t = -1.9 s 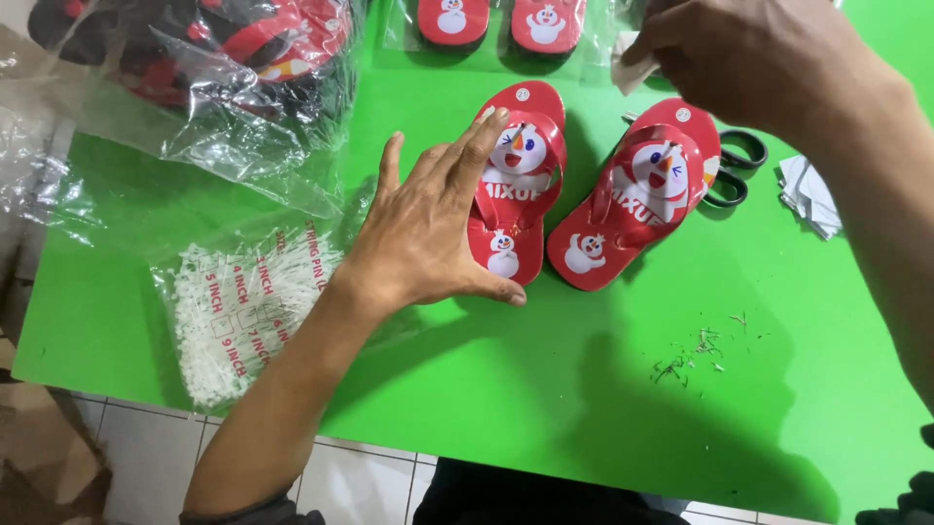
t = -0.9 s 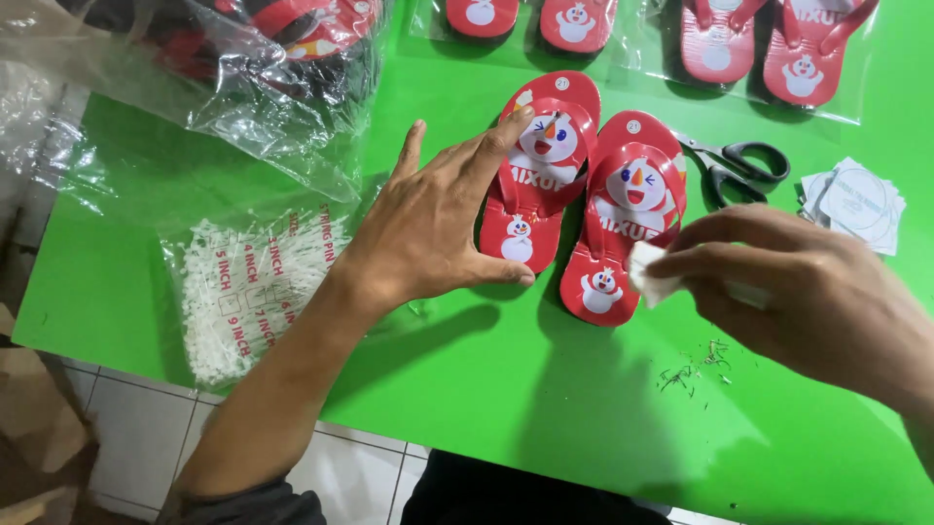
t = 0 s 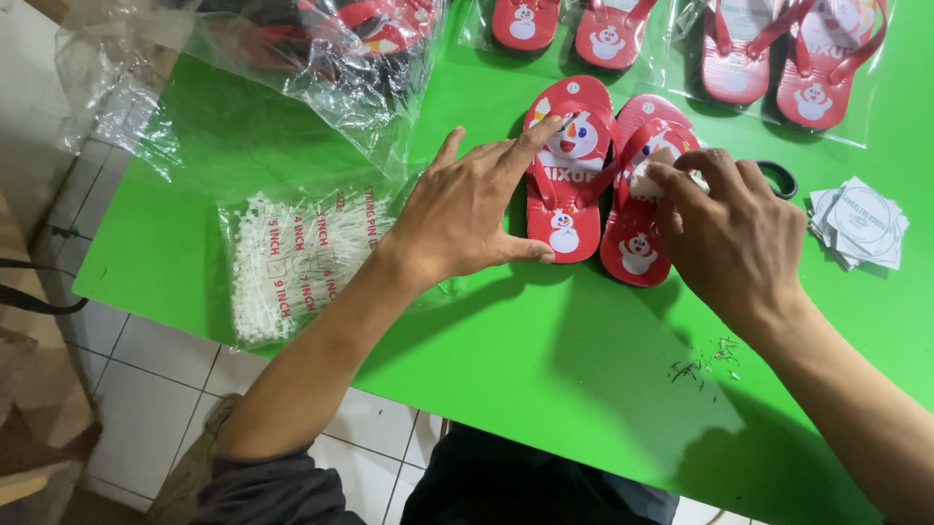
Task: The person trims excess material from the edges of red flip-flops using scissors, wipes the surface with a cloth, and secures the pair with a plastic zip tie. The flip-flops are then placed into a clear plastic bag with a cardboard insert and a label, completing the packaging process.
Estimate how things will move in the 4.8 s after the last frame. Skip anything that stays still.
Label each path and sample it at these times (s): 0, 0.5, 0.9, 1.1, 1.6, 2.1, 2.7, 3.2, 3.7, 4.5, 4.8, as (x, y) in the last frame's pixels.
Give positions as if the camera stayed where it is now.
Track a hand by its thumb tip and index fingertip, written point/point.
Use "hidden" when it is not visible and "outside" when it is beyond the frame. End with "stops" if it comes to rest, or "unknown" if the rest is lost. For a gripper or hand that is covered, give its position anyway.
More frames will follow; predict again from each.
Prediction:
white wiping cloth: (657, 175) (812, 254) (818, 262) stops
thin white plastic loop pin: hidden hidden hidden hidden hidden hidden (381, 234) (447, 212) (437, 233) (660, 205) (732, 247)
left hand: (556, 268)/(553, 116) (453, 304)/(442, 227) (392, 278)/(359, 199) (385, 259)/(367, 199) (352, 239)/(328, 183) (343, 235)/(323, 182) (345, 240)/(332, 189) (350, 237)/(333, 199) (353, 235)/(330, 194) (560, 271)/(543, 189) (696, 249)/(698, 230)
right hand: (657, 186)/(659, 173) (820, 262)/(808, 246) (658, 266)/(642, 250) (483, 244)/(471, 236) (436, 229)/(458, 210) (446, 213)/(399, 232) (394, 226)/(393, 224) (486, 193)/(492, 198) (463, 224)/(468, 225) (761, 241)/(744, 245) (801, 274)/(780, 283)

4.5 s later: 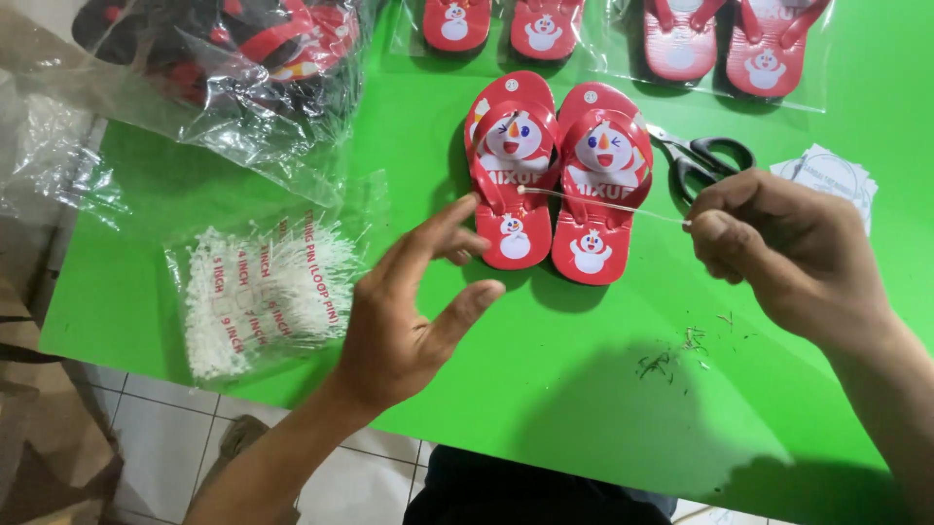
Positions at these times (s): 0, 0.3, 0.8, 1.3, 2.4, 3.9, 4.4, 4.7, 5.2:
black-handled scissors: (695, 156) (695, 156) (695, 156) (695, 156) (665, 296) (664, 308) (670, 308) (674, 307) (683, 299)
thin white plastic loop pin: (603, 203) (676, 242) (673, 262) (642, 261) (633, 213) (628, 225) (640, 246) (643, 266) (616, 266)
left hand: (494, 289)/(469, 204) (626, 254)/(629, 233) (629, 260)/(641, 241) (612, 265)/(624, 248) (601, 262)/(600, 251) (603, 272)/(602, 259) (602, 272)/(615, 254) stops
right hand: (706, 233)/(693, 236) (756, 260)/(739, 270) (740, 292)/(726, 308) (737, 230)/(744, 193) (670, 329)/(683, 269) (666, 339)/(680, 291) (672, 343)/(683, 287) (679, 342)/(683, 288) (678, 335)/(693, 284)

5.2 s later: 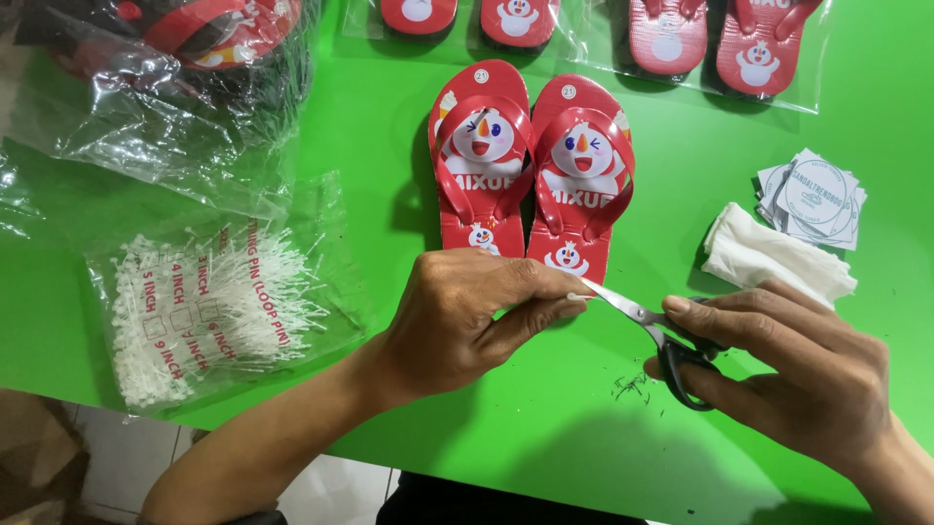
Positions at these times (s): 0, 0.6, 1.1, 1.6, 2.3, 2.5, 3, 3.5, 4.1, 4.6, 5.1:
black-handled scissors: (660, 328) (625, 339) (630, 336) (679, 318) (747, 235) (744, 233) (736, 233) (720, 259) (692, 302) (699, 288) (683, 303)
thin white plastic loop pin: (587, 298) (567, 220) (572, 214) (615, 278) (625, 297) (634, 309) (655, 341) (665, 362) (647, 322) (639, 322) (634, 330)
left hand: (577, 306)/(589, 286) (566, 298)/(566, 284) (565, 298)/(561, 290) (575, 295)/(572, 291) (588, 329)/(582, 343) (584, 334)/(564, 360) (582, 361)/(560, 388) (612, 351)/(613, 355) (599, 325)/(627, 324) (615, 327)/(616, 310) (618, 333)/(617, 315)
right hand: (653, 364)/(671, 312) (623, 379)/(642, 323) (631, 369)/(648, 322) (652, 364)/(700, 294) (721, 284)/(763, 220) (720, 280)/(755, 215) (705, 277)/(746, 213) (693, 304)/(728, 229) (658, 340)/(681, 279) (665, 338)/(681, 285) (651, 350)/(663, 292)

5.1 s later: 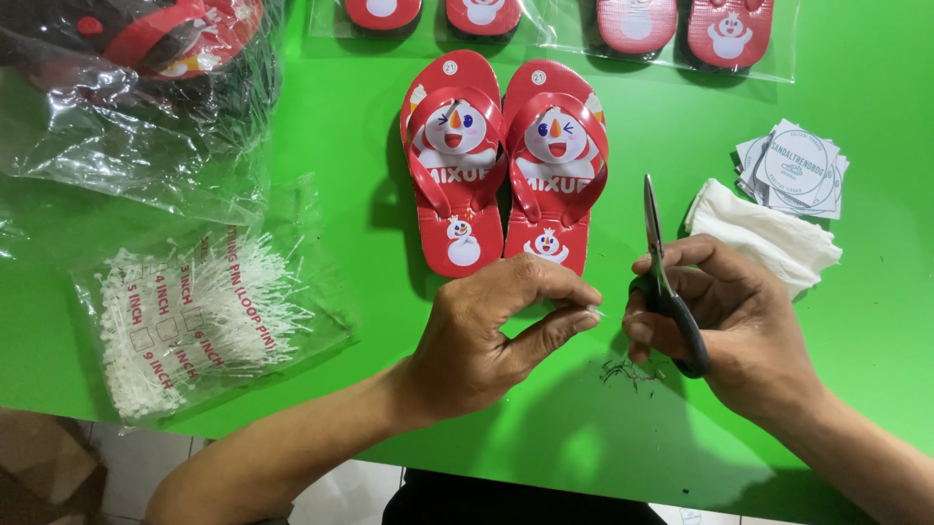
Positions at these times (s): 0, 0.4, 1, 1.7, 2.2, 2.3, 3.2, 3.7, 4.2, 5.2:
black-handled scissors: (663, 284) (641, 299) (638, 311) (706, 164) (671, 179) (668, 179) (668, 171) stops
thin white plastic loop pin: (613, 315) (616, 328) (569, 299) (538, 279) (475, 249) (478, 248) (542, 183) (510, 154) (516, 165) (517, 169)
left hand: (593, 318)/(591, 301) (601, 338)/(606, 323) (561, 307)/(549, 312) (535, 276)/(533, 266) (432, 203)/(435, 201) (428, 202)/(431, 199) (474, 189)/(475, 186) (471, 149)/(472, 127) (460, 145)/(466, 145) (498, 173)/(502, 167)
right hand: (633, 334)/(644, 275) (619, 349)/(629, 295) (617, 350)/(645, 283) (699, 199)/(729, 165) (676, 205)/(696, 180) (680, 200)/(699, 172) (595, 173)/(631, 185) (545, 151)/(534, 156) (549, 174)/(547, 163) (533, 186)/(534, 161)

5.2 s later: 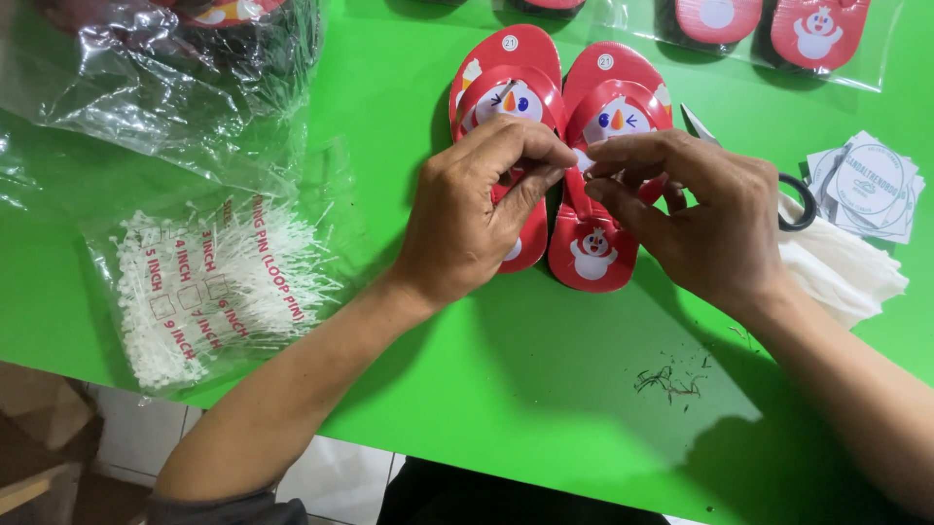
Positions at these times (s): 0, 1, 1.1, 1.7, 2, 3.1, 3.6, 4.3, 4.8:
thin white plastic loop pin: (581, 163) (579, 185) stops
left hand: (563, 166)/(570, 160) (575, 187)/(579, 172) (577, 185)/(577, 171) (578, 189)/(573, 173) (578, 190)/(574, 180) (578, 184)/(575, 173) (580, 186)/(579, 175) (583, 187)/(584, 172) (575, 184)/(575, 178)
right hand: (591, 182)/(598, 155) (585, 185)/(610, 182) (591, 182)/(610, 178) (589, 183)/(625, 178) (594, 183)/(612, 192) (596, 166)/(594, 174) stops

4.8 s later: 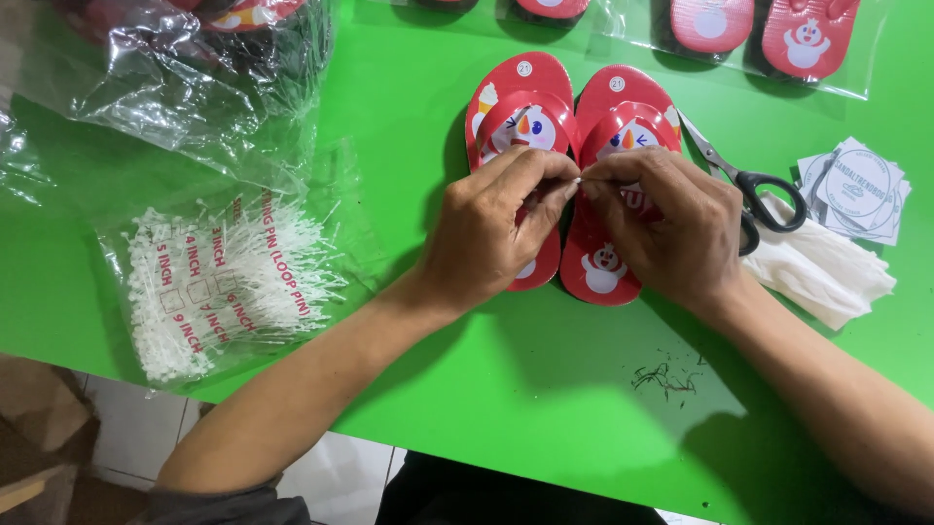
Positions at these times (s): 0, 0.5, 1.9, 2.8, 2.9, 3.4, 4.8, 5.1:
left hand: (573, 183)/(573, 178) (575, 183)/(578, 186) (553, 190)/(558, 187) (551, 181)/(568, 189) (550, 179)/(566, 191) (553, 174)/(562, 187) (554, 169)/(561, 172) (570, 181)/(574, 167)
right hand: (594, 178)/(594, 178) (588, 177)/(581, 175) (579, 181)/(584, 177) (577, 192)/(584, 191) (575, 194)/(582, 191) (584, 192)/(581, 180) (596, 187)/(593, 179) (593, 178)/(594, 172)

